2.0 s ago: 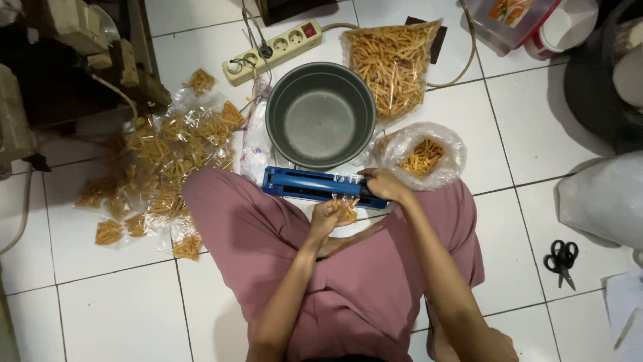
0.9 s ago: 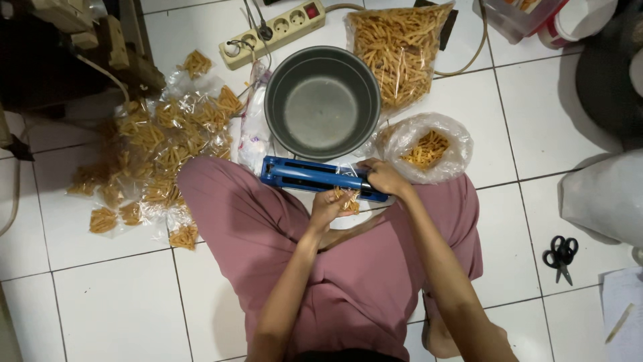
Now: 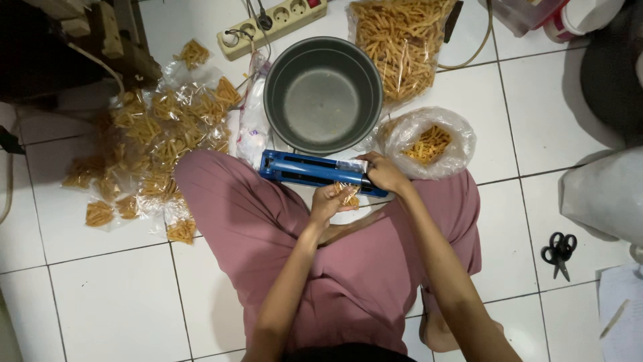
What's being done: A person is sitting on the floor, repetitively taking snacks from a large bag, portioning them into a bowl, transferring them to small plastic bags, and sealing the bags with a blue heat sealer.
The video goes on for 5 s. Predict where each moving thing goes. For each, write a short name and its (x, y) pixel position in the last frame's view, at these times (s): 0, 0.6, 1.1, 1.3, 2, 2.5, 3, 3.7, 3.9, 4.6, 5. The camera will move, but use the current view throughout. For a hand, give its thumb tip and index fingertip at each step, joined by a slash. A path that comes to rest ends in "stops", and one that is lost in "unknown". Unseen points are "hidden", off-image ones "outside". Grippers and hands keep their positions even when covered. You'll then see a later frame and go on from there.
left hand: (353, 188)/(350, 188) (353, 188)/(350, 190) (353, 189)/(349, 188) (354, 197)/(348, 193) (361, 196)/(352, 192) (361, 193)/(353, 191) (351, 196)/(344, 193) (361, 194)/(350, 188) (360, 193)/(349, 188) (331, 195)/(328, 190) (322, 192)/(323, 189)
right hand: (369, 170)/(356, 160) (367, 168)/(354, 159) (365, 162)/(357, 154) (363, 161)/(357, 154) (362, 163)/(357, 155) (362, 162)/(357, 155) (362, 163)/(356, 156) (362, 162)/(356, 156) (361, 162)/(356, 156) (364, 151)/(358, 157) (362, 148)/(358, 157)

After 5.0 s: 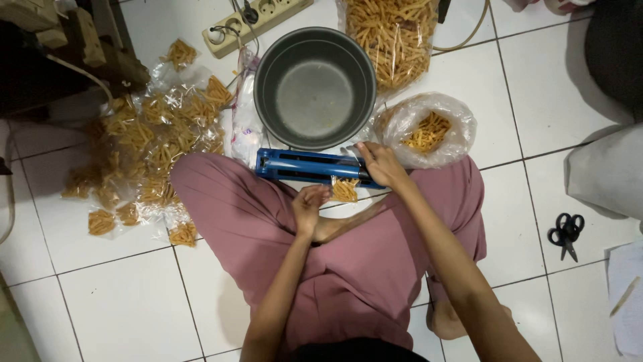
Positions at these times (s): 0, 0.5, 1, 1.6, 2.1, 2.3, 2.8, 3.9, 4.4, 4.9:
left hand: (321, 188)/(323, 185) (350, 189)/(344, 185) (355, 186)/(347, 183) (352, 187)/(346, 183) (353, 190)/(346, 185) (352, 191)/(346, 186) (350, 189)/(340, 180) (354, 192)/(345, 188) (354, 193)/(345, 187) (357, 202)/(349, 193)

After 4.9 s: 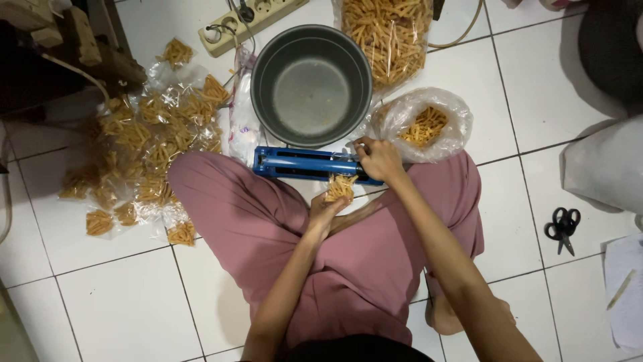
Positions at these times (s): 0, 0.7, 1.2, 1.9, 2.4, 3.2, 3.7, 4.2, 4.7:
small filled snack packet: (342, 186) (340, 189) (342, 192) (310, 171) (308, 138) (301, 133) stops
left hand: (354, 199)/(346, 190) (350, 189)/(339, 182) (344, 186)/(336, 185) (314, 178)/(304, 164) (315, 136)/(308, 128) (308, 130)/(302, 121) (313, 132)/(305, 122) (297, 117)/(297, 113) (305, 120)/(303, 119)
right hand: (359, 148)/(356, 146) (360, 148)/(357, 146) (361, 151)/(356, 148) (348, 106)/(337, 69) (301, 120)/(307, 113) (311, 117)/(309, 105) (309, 114)/(299, 66) (306, 123)/(298, 76) (304, 78)/(303, 69)

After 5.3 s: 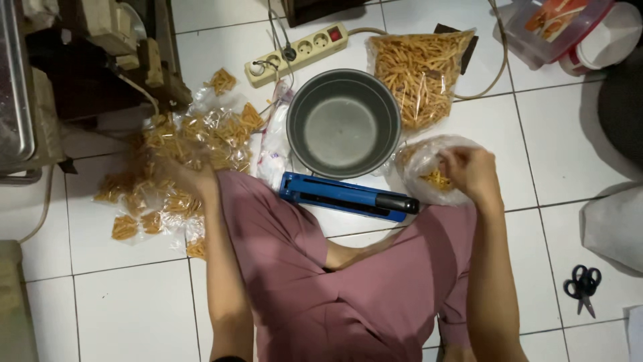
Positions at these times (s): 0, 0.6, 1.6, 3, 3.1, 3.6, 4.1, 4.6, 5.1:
handful of yellow snack sticks: hidden hidden hidden (456, 169) (455, 169) (356, 145) (339, 142) stops
left hand: (205, 147)/(166, 147) (267, 172)/(277, 152) (279, 157)/(279, 156) (280, 167)/(278, 169) (278, 167)/(278, 169) (270, 164)/(278, 161) (281, 162)/(281, 162) (279, 162)/(282, 155) (280, 154)/(278, 153)
right hand: (438, 152)/(440, 161) (420, 178)/(431, 172) (424, 178)/(435, 173) (467, 171)/(469, 161) (468, 171)/(468, 162) (361, 141)/(363, 132) (378, 131)/(381, 125) (422, 179)/(430, 176) (439, 179)/(439, 173)

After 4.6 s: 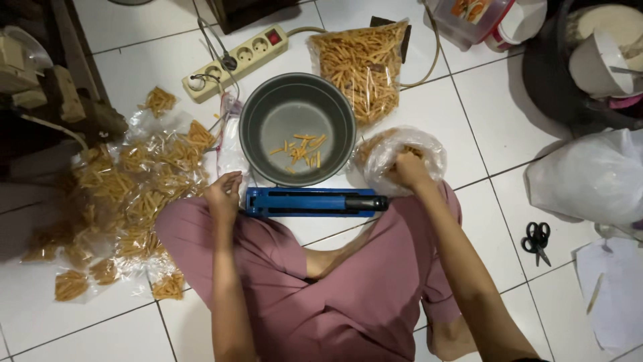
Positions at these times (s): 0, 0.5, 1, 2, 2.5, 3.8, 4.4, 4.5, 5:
small clear plastic bag: (239, 185) (238, 183) (234, 180) (288, 209) (297, 201) (312, 218) (310, 210) (313, 210) (315, 221)
few yellow snack sticks: hidden (407, 159) (317, 150) hidden hidden hidden hidden hidden hidden
left hand: (240, 181)/(242, 173) (240, 172)/(237, 171) (234, 170)/(234, 168) (246, 206)/(245, 194) (273, 222)/(262, 207) (301, 220)/(304, 221) (299, 224)/(306, 224) (322, 227)/(308, 215) (313, 216)/(312, 208)
right hand: (387, 172)/(394, 167) (404, 171)/(403, 164) (327, 151)/(327, 143) (316, 208)/(313, 160) (330, 195)/(333, 150) (310, 206)/(319, 205) (325, 197)/(334, 198) (320, 194)/(338, 188) (330, 223)/(317, 177)

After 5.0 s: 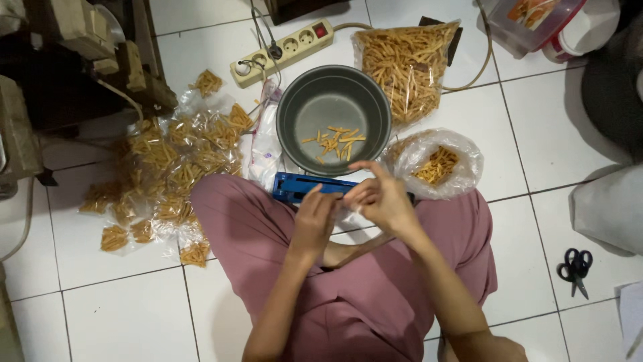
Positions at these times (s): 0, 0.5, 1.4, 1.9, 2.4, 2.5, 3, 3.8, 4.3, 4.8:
small clear plastic bag: (342, 208) (327, 208) (302, 193) (306, 176) (320, 173) (319, 170) (309, 182) (319, 175) (308, 176) (309, 173)
few yellow snack sticks: hidden hidden (350, 135) (348, 127) (322, 172) hidden hidden hidden hidden hidden
few yellow snack sticks: hidden hidden hidden hidden hidden hidden (347, 130) (323, 162) hidden hidden
left hand: (340, 203)/(340, 195) (344, 210)/(335, 198) (319, 195)/(311, 189) (322, 170)/(316, 165) (339, 172)/(333, 163) (333, 171)/(327, 165) (331, 178)/(321, 174) (337, 168)/(331, 159) (327, 167)/(319, 163) (324, 165)/(317, 159)
right hand: (355, 211)/(349, 166) (335, 210)/(337, 213) (355, 142)/(354, 136) (359, 126)/(353, 120) (340, 154)/(328, 150) (352, 120)/(345, 119) (356, 122)/(355, 123) (344, 160)/(332, 162) (354, 141)/(353, 136) (353, 123)/(353, 121)

